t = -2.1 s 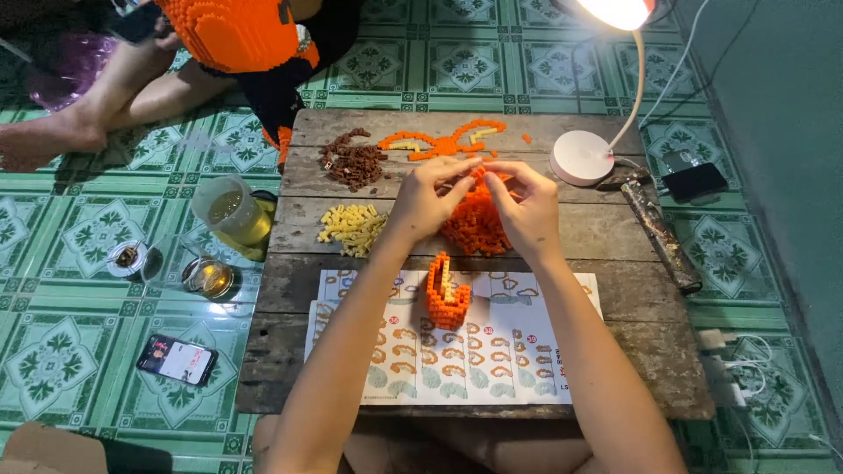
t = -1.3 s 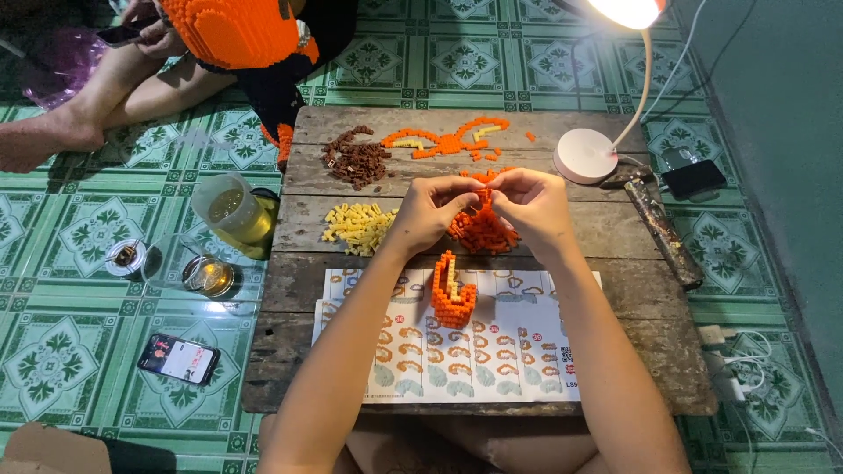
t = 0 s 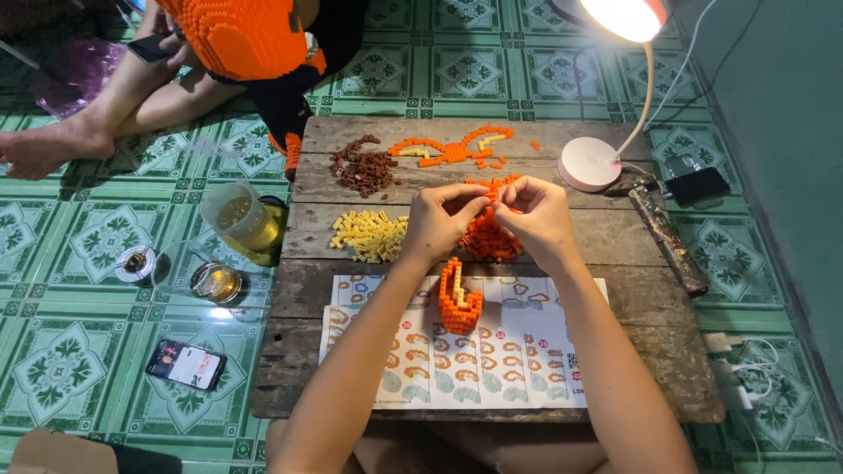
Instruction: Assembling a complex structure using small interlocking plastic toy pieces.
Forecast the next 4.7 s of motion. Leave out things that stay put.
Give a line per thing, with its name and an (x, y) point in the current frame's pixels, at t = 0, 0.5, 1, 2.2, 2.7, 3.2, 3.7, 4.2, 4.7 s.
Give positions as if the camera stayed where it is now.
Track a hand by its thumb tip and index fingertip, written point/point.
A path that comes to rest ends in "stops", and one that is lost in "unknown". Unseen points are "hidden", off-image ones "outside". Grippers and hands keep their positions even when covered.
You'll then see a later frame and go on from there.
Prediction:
small curved orange brick section: (493, 198) (489, 195) (471, 190) (483, 192) (484, 193) (489, 203) (488, 200) hidden hidden
left hand: (480, 200)/(485, 188) (479, 196)/(483, 186) (469, 190)/(476, 179) (475, 187)/(475, 181) (480, 200)/(475, 193) (484, 208)/(482, 200) (481, 205)/(476, 200) (463, 177)/(454, 185) (466, 185)/(459, 191)
right hand: (488, 203)/(509, 204) (493, 201)/(514, 203) (508, 202)/(504, 190) (490, 196)/(492, 183) (487, 197)/(492, 186) (489, 207)/(494, 197) (503, 201)/(494, 194) (457, 260)/(465, 252) (449, 342)/(442, 285)

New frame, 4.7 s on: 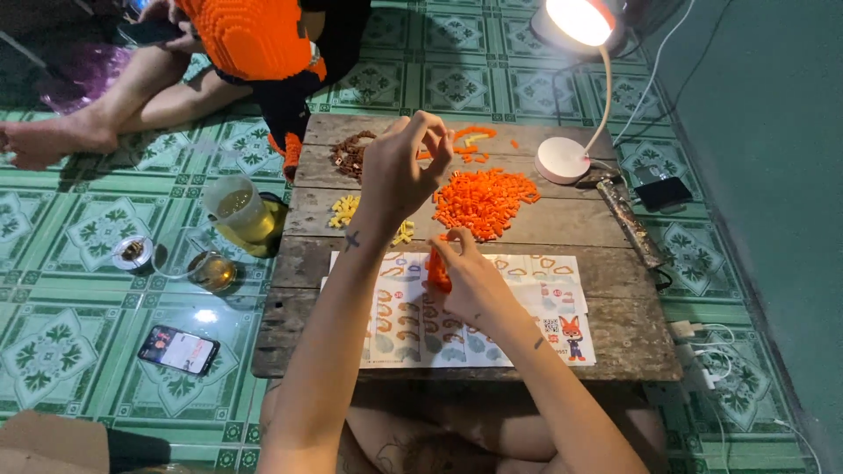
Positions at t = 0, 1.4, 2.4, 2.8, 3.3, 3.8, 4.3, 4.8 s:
orange and cream brick ear model: (439, 270) (458, 279) (459, 269) (451, 269) (456, 287) (455, 299) (452, 288) (452, 288)
small curved orange brick section: hidden (465, 263) (463, 251) (486, 254) (496, 238) (487, 227) (473, 221) (456, 190)
left hand: (448, 134)/(443, 138) (470, 264)/(472, 267) (460, 247)/(463, 260) (437, 236)/(456, 250) (457, 252)/(457, 247) (450, 251)/(447, 245) (496, 240)/(479, 226) (475, 205)/(462, 199)
right hand: (434, 292)/(428, 240) (456, 285)/(470, 227) (463, 276)/(468, 233) (474, 261)/(484, 228) (516, 240)/(523, 219) (506, 238)/(512, 229) (495, 240)/(499, 233) (488, 217)/(489, 212)

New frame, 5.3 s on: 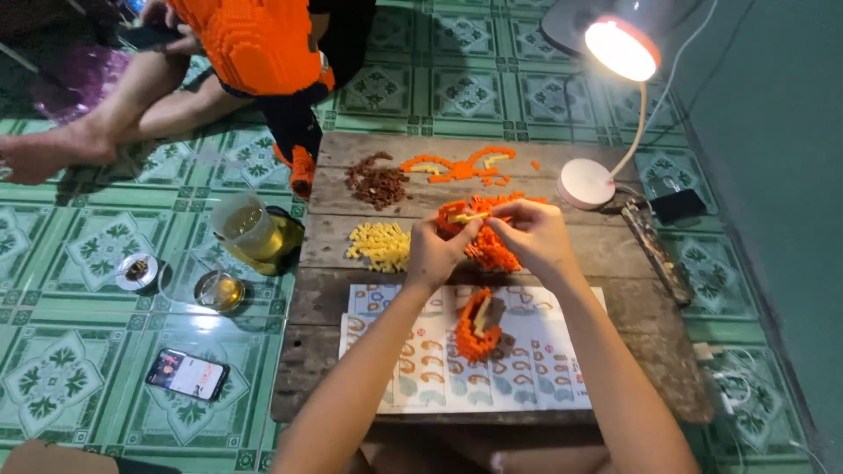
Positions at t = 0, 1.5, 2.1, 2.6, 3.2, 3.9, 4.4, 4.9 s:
small curved orange brick section: (458, 217) (458, 222) (462, 222) (467, 216) (469, 217) (479, 219) stops
left hand: (481, 221)/(473, 220) (484, 221)/(476, 221) (479, 222)/(476, 214) (469, 217)/(470, 206) (473, 219)/(468, 202) (478, 224)/(474, 211) (479, 225)/(475, 213) (482, 226)/(482, 213)
right hand: (494, 218)/(492, 211) (494, 216)/(493, 220) (491, 222)/(491, 215) (521, 223)/(516, 204) (496, 220)/(496, 213) (488, 230)/(490, 226) (493, 228)/(495, 221) (498, 228)/(498, 228)

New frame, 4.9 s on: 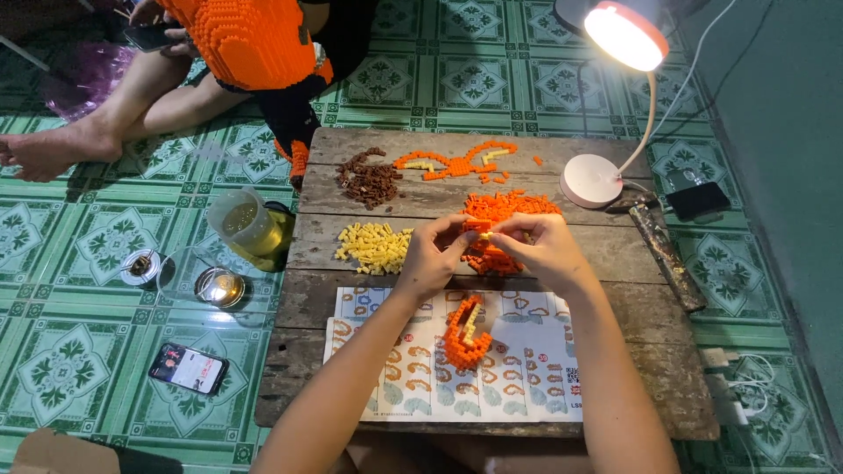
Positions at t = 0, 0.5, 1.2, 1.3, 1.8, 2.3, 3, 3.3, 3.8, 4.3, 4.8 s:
small curved orange brick section: (477, 230) (478, 239) (476, 232) (476, 233) (463, 234) (461, 239) (382, 250) (394, 298) (393, 291) (389, 283) (417, 221)
left hand: (476, 234)/(476, 220) (473, 231)/(478, 222) (473, 233)/(474, 224) (475, 233)/(476, 225) (456, 228)/(474, 220) (474, 227)/(474, 228) (388, 248)/(398, 231) (396, 303)/(382, 267) (393, 296)/(385, 275) (386, 289)/(379, 260) (417, 231)/(414, 202)
right hand: (492, 237)/(492, 236) (543, 213)/(538, 206) (489, 243)/(493, 239) (491, 238)/(497, 233) (496, 223)/(498, 218) (485, 232)/(489, 229) (494, 228)/(494, 225) (496, 229)/(498, 227) (418, 255)/(420, 248) (402, 248)/(396, 248) (468, 220)/(456, 219)

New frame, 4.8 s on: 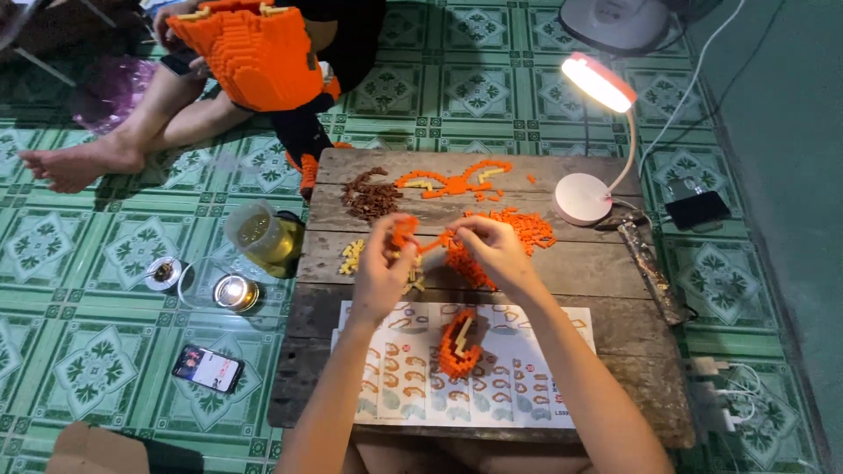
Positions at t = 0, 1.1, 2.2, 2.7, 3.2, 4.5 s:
small curved orange brick section: (411, 236) (454, 205) (452, 214) (453, 218) (451, 220) (465, 230)
left hand: (410, 245)/(408, 219) (458, 224)/(441, 189) (457, 230)/(457, 229) (460, 230)/(457, 227) (462, 231)/(457, 218) (461, 231)/(466, 222)
right hand: (458, 233)/(448, 232) (475, 219)/(471, 211) (475, 230)/(468, 225) (479, 239)/(480, 233) (474, 235)/(469, 227) (491, 228)/(483, 221)

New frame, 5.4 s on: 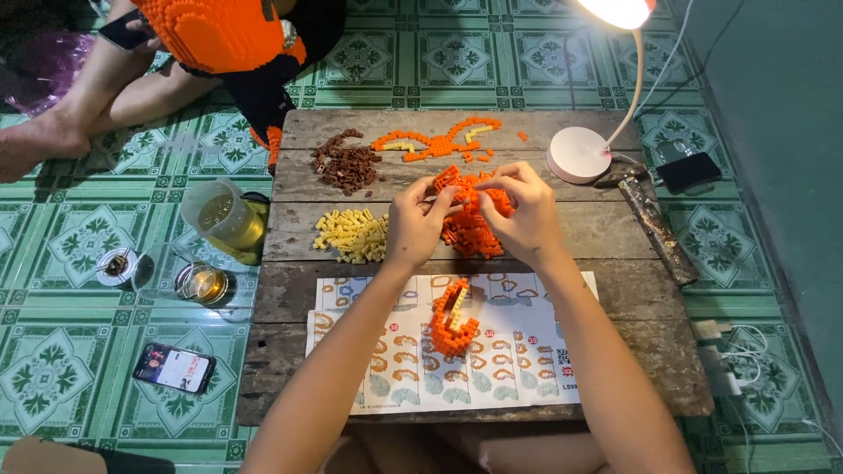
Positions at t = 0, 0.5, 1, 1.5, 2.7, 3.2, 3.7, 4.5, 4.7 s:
small curved orange brick section: (456, 186) (462, 188) (462, 187) (466, 188) stops
left hand: (450, 186)/(454, 184) (461, 194)/(456, 184) (453, 192)/(455, 182) (458, 193)/(453, 182) (458, 189)/(457, 181) (469, 197)/(461, 179) stops

